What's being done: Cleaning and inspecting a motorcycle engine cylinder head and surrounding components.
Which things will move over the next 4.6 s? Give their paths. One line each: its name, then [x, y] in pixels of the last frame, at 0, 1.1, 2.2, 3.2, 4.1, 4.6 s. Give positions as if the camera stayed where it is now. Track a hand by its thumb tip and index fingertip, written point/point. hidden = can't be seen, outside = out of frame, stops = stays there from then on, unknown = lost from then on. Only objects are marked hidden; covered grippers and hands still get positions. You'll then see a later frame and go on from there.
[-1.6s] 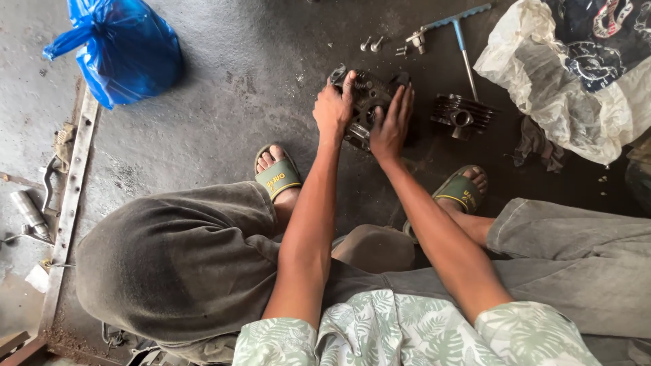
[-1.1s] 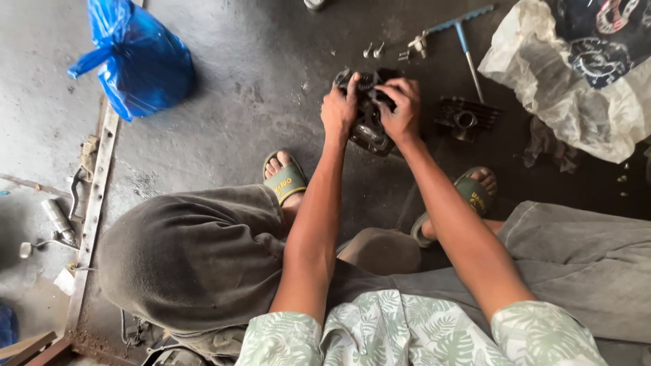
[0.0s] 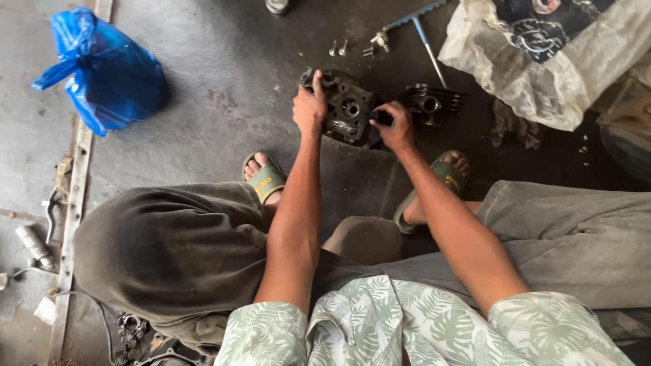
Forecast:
black wiping rag: [384, 117] [378, 112] [370, 193] [380, 112] [363, 132] [353, 141]
right hand: [371, 123]/[377, 111] [417, 70]/[413, 70] [364, 175]/[370, 175] [383, 126]/[376, 118] [352, 159]/[335, 141] [348, 126]/[345, 125]

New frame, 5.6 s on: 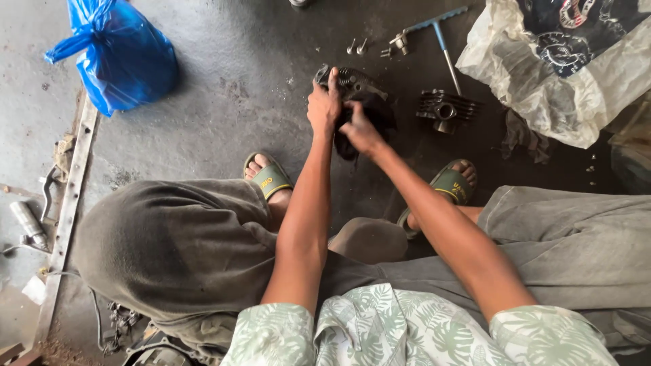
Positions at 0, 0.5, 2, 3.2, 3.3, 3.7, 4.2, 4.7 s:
black wiping rag: [364, 122] [355, 118] [374, 110] [412, 115] [427, 92] [391, 108] [388, 110] [387, 113]
right hand: [344, 125]/[350, 102] [354, 99]/[336, 95] [395, 77]/[391, 75] [424, 96]/[442, 79] [446, 78]/[460, 71] [391, 117]/[400, 94] [393, 159]/[384, 151] [380, 155]/[372, 148]

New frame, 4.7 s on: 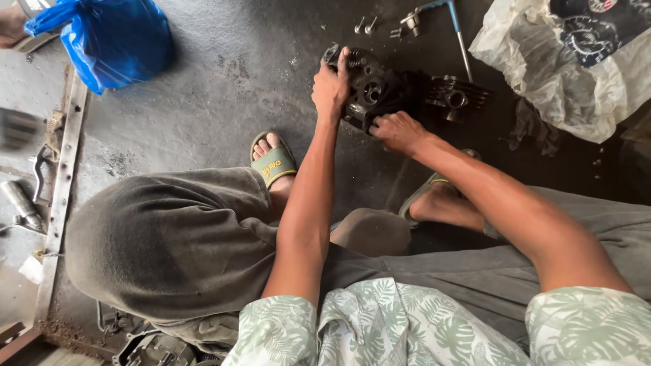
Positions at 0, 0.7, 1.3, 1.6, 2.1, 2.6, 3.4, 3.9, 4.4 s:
motorcycle cylinder head: [364, 88] [366, 92] [366, 92] [358, 103] [359, 92] [360, 87] [360, 91] [359, 90] [356, 87]
black wiping rag: [397, 99] [399, 101] [402, 94] [411, 99] hidden hidden hidden hidden hidden
left hand: [346, 50]/[330, 56] [351, 51]/[335, 54] [345, 63]/[327, 66] [356, 71]/[344, 59] [361, 68]/[346, 47] [339, 46]/[326, 52] [340, 47]/[328, 56] [340, 49]/[324, 60] [333, 44]/[323, 62]
right hand: [388, 142]/[380, 135] [383, 139]/[373, 136] [379, 133]/[371, 129] [374, 131]/[372, 125] [379, 116]/[381, 112] [387, 103]/[391, 102] [403, 117]/[396, 112] [391, 120]/[402, 127] [489, 134]/[499, 140]

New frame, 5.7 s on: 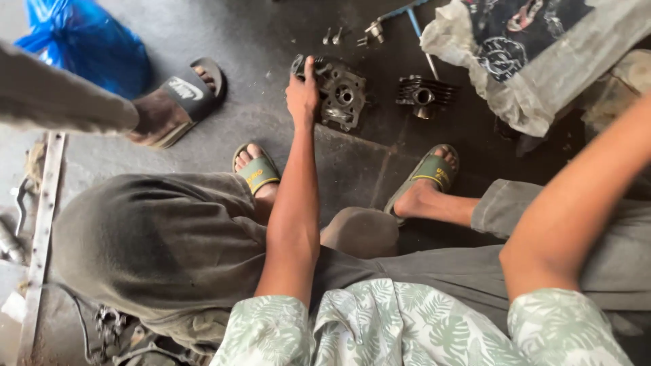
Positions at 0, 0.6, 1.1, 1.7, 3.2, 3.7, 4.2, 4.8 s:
black wiping rag: hidden hidden hidden hidden hidden hidden outside [358, 108]
grey-brown rag: [517, 137] [523, 120] [572, 118] hidden [183, 105] stops
right hand: [593, 73]/[589, 77] [514, 117]/[518, 115] [477, 75]/[482, 73] [489, 11]/[489, 9] unknown

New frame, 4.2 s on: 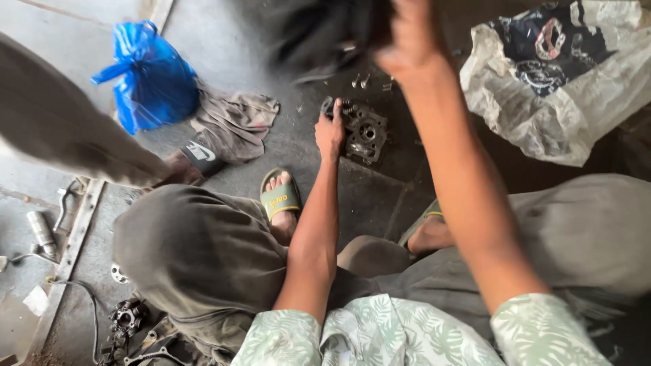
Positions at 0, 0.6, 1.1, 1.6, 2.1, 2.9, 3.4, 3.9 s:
motorcycle cylinder head: [362, 131] [365, 138] [367, 140] [367, 142] [369, 142] [380, 139] [372, 136] [371, 136]
black wiping rag: [320, 36] [384, 146] [378, 160] [370, 160] [369, 154] [413, 152] [478, 105] [381, 166]
left hand: [339, 101]/[327, 104] [345, 109]/[335, 114] [347, 112]/[332, 117] [345, 115]/[330, 124] [344, 117]/[330, 122] [379, 109]/[354, 120] [349, 104]/[334, 104] [350, 104]/[334, 107]
right hand: outside [382, 157]/[391, 148] [365, 168]/[376, 164] [366, 166]/[378, 149] [360, 166]/[372, 145] [438, 142]/[430, 132] [495, 97]/[482, 88] [381, 185]/[378, 165]

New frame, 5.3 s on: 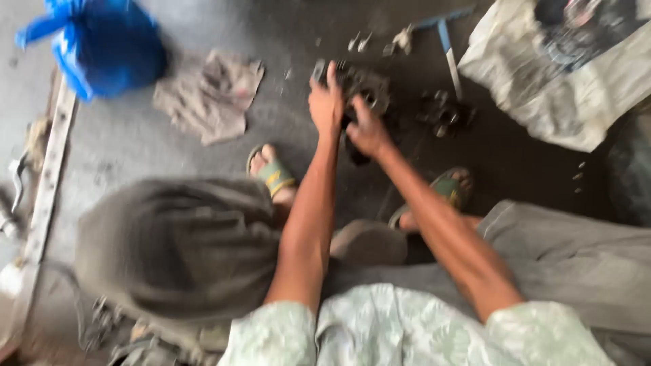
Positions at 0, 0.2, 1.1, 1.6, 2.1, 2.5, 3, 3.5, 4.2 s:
black wiping rag: [358, 137] [354, 128] [363, 119] [386, 117] [385, 105] [373, 92] [372, 103] [413, 143] [387, 123]
left hand: [332, 66]/[318, 77] [328, 60]/[317, 70] [329, 61]/[314, 70] [327, 60]/[312, 68] [331, 59]/[312, 71] [332, 59]/[315, 70] [335, 60]/[316, 70] [318, 59]/[308, 64] [341, 58]/[322, 71]
right hand: [353, 124]/[351, 102] [356, 118]/[353, 103] [366, 106]/[365, 97] [391, 128]/[376, 128] [393, 134]/[391, 133] [375, 128]/[380, 127] [380, 128]/[380, 130] [404, 156]/[405, 149] [396, 147]/[377, 141]

